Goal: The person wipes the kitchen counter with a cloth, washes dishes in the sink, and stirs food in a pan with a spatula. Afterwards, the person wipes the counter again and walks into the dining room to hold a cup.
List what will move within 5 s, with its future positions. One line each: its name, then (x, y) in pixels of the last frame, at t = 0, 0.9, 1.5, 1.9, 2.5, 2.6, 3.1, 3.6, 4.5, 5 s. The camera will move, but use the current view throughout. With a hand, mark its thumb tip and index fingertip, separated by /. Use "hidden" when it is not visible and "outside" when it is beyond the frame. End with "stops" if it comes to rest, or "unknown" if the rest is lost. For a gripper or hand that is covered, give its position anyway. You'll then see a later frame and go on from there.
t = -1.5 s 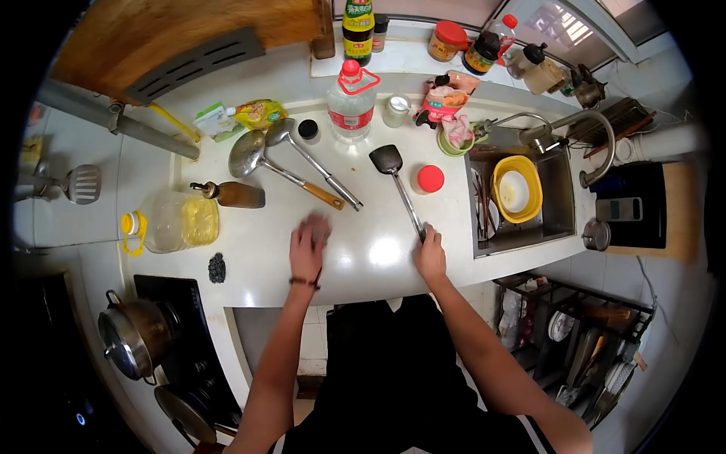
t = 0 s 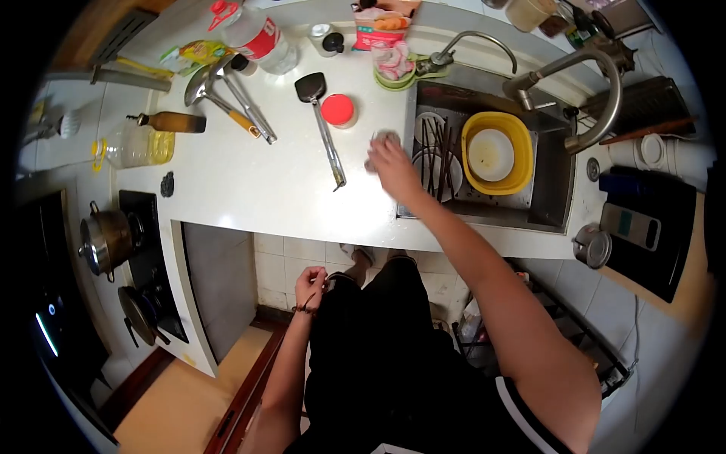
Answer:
pinkish-gray cleaning cloth: (381, 148) (195, 217) (142, 258) (147, 278) (174, 354) (176, 364) (177, 369) (176, 369) (170, 373) (184, 377)
left hand: (325, 268)/(324, 267) (219, 276)/(222, 276) (211, 306)/(216, 305) (205, 312)/(208, 310) (226, 361)/(229, 358) (226, 369)/(228, 367) (244, 385)/(247, 383) stops
right hand: (380, 160)/(374, 151) (227, 207)/(216, 191) (162, 247)/(158, 249) (165, 268)/(159, 270) (188, 344)/(182, 346) (185, 352)/(181, 353) (186, 364)/(185, 366) (185, 359)/(182, 364) (176, 362)/(174, 362) (193, 364)/(193, 367)

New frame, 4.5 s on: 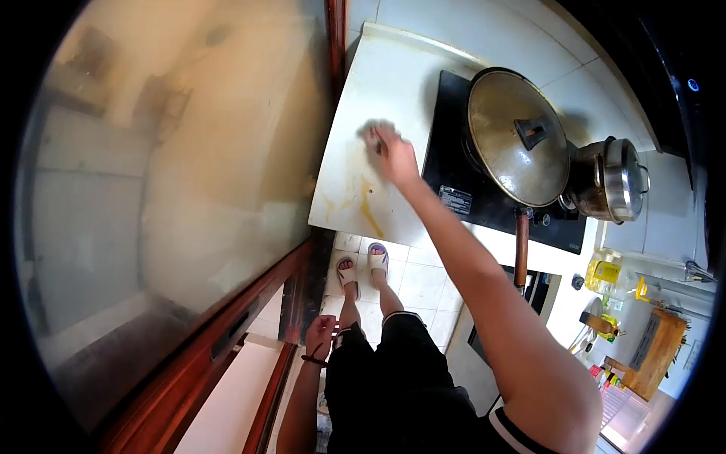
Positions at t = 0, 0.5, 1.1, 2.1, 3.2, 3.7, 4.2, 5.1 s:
pinkish-gray cleaning cloth: (375, 135) (362, 189) (374, 206) (339, 181) (381, 192) (523, 348) (537, 413) (510, 447)
left hand: (333, 316)/(334, 316) (328, 324)/(330, 323) (323, 323)/(324, 322) (314, 349)/(316, 347) (312, 346)/(313, 346) (367, 342)/(364, 336) (538, 406)/(535, 403) (511, 449)/(512, 445)
right hand: (376, 146)/(374, 134) (371, 206)/(360, 200) (383, 230)/(372, 224) (342, 184)/(336, 176) (384, 207)/(385, 188) (537, 345)/(533, 340) (544, 420)/(549, 411) outside

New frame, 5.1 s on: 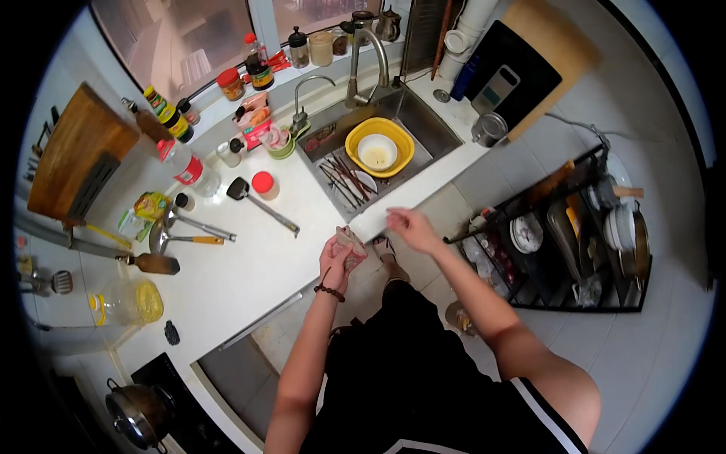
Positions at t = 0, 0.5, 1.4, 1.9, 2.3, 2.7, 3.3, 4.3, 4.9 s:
pinkish-gray cleaning cloth: (349, 244) (373, 138) (378, 135) (374, 148) (374, 147) (378, 151) (372, 149) (363, 139) (367, 148)
metal faucet lever: (372, 93) (379, 80) (374, 97) (374, 97) (374, 97) (374, 97) (370, 99) hidden hidden
left hand: (350, 242)/(346, 232) (372, 134)/(367, 129) (385, 143)/(376, 124) (375, 144)/(366, 139) (374, 152)/(365, 140) (374, 148)/(368, 146) (375, 151)/(365, 150) (376, 145)/(373, 152) (341, 179)/(334, 182)
right hand: (389, 221)/(388, 209) (378, 88)/(375, 81) (373, 118)/(369, 128) (370, 112)/(373, 119) (370, 119)/(373, 126) (368, 136)/(368, 144) (369, 83)/(369, 95) (357, 124)/(366, 132) (324, 164)/(331, 176)

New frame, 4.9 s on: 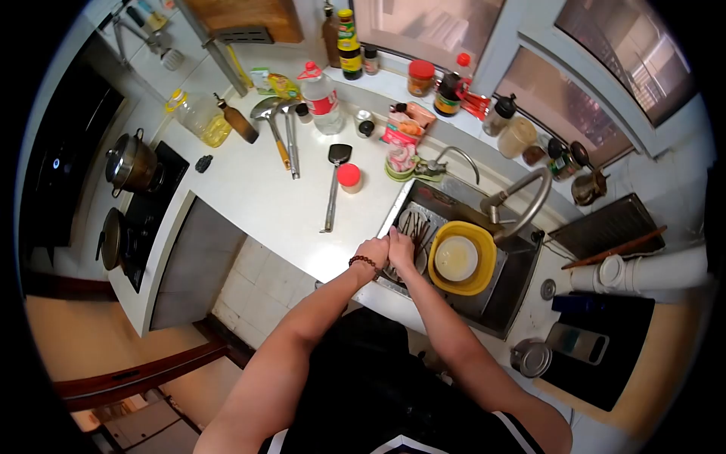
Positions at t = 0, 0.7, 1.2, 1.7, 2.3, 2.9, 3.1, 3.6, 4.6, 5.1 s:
pinkish-gray cleaning cloth: (436, 255) (426, 262) (344, 229) (333, 236) hidden hidden hidden hidden hidden hidden
glass wok lid with black handle: (111, 238) (111, 238) (111, 238) (111, 238) (111, 238) (111, 238) (111, 238) (113, 239) (98, 280) (98, 260)
left hand: (387, 250)/(382, 244) (330, 251)/(330, 247) (264, 255)/(265, 258) (193, 306)/(198, 308) (135, 305)/(138, 304) (109, 287)/(112, 287) (94, 262)/(92, 264) (98, 251)/(96, 250) (88, 293)/(87, 296) (84, 272)/(83, 275)
right hand: (393, 225)/(389, 238) (440, 256)/(438, 263) (355, 231)/(366, 224) (336, 219)/(348, 216) (147, 233)/(151, 229) (140, 234)/(142, 230) (142, 232)/(142, 231) (133, 233)/(133, 226) (137, 230)/(140, 227) (143, 228)/(146, 225)

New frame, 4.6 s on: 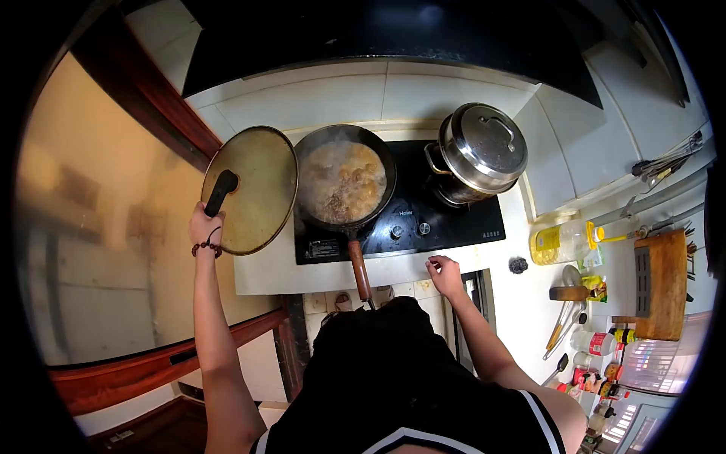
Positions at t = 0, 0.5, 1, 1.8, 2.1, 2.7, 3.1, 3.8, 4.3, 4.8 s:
pinkish-gray cleaning cloth: hidden hidden hidden (533, 410) (533, 410) (538, 412) (511, 413) (494, 269) (494, 286) (515, 388)
glass wok lid with black handle: (250, 190) (281, 168) (334, 171) (341, 176) stops
left hand: (221, 210)/(211, 209) (251, 182)/(242, 178) (311, 175)/(303, 168) (342, 183)/(317, 164) (465, 312)/(463, 303) (499, 405)/(495, 401) (495, 404)/(492, 401) (441, 325)/(434, 323) (440, 317)/(435, 316) (490, 345)/(485, 343)
right hand: (428, 261)/(431, 257) (438, 270)/(441, 267) (450, 280)/(453, 278) (462, 364)/(464, 363) (474, 395)/(476, 393) (537, 419)/(545, 417) (513, 423)/(519, 417) (500, 277)/(508, 265) (501, 292)/(509, 278) (521, 394)/(530, 389)

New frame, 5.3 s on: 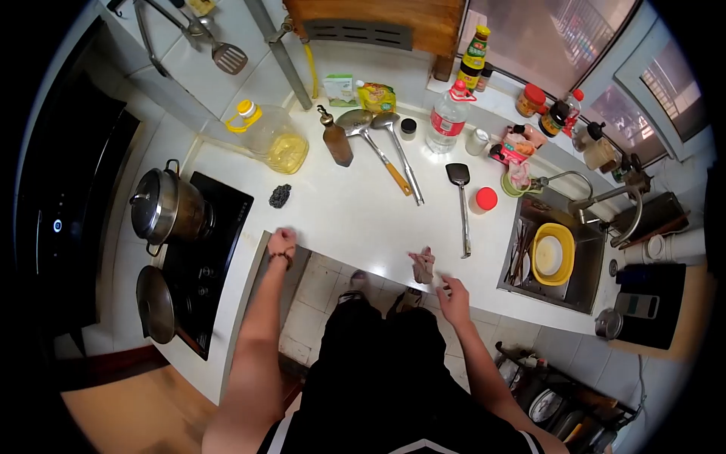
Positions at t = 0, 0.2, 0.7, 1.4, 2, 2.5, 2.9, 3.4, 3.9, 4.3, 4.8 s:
pinkish-gray cleaning cloth: (422, 266) (422, 266) (422, 266) (422, 266) (422, 266) (415, 260) (601, 288) (614, 285) (614, 289) (614, 290) (553, 294)
steel wool scrubber: (280, 195) (280, 195) (362, 215) (560, 308) (580, 324) (586, 326) stops
left hand: (293, 230)/(287, 230) (278, 206)/(266, 199) (358, 216)/(350, 209) (556, 311)/(550, 300) (495, 277)/(491, 270) (428, 253)/(425, 250) (600, 290)/(599, 284) (576, 310)/(572, 309) (564, 303)/(560, 304) (538, 301)/(534, 301) (503, 299)/(498, 302)
right hand: (440, 286)/(444, 274) (454, 280)/(457, 271) (410, 265)/(415, 256) (560, 316)/(563, 313) (578, 329)/(580, 327) (590, 334)/(593, 332) (606, 298)/(609, 288) (611, 287)/(612, 280) (610, 291)/(609, 288) (611, 288)/(612, 283) (547, 298)/(548, 292)

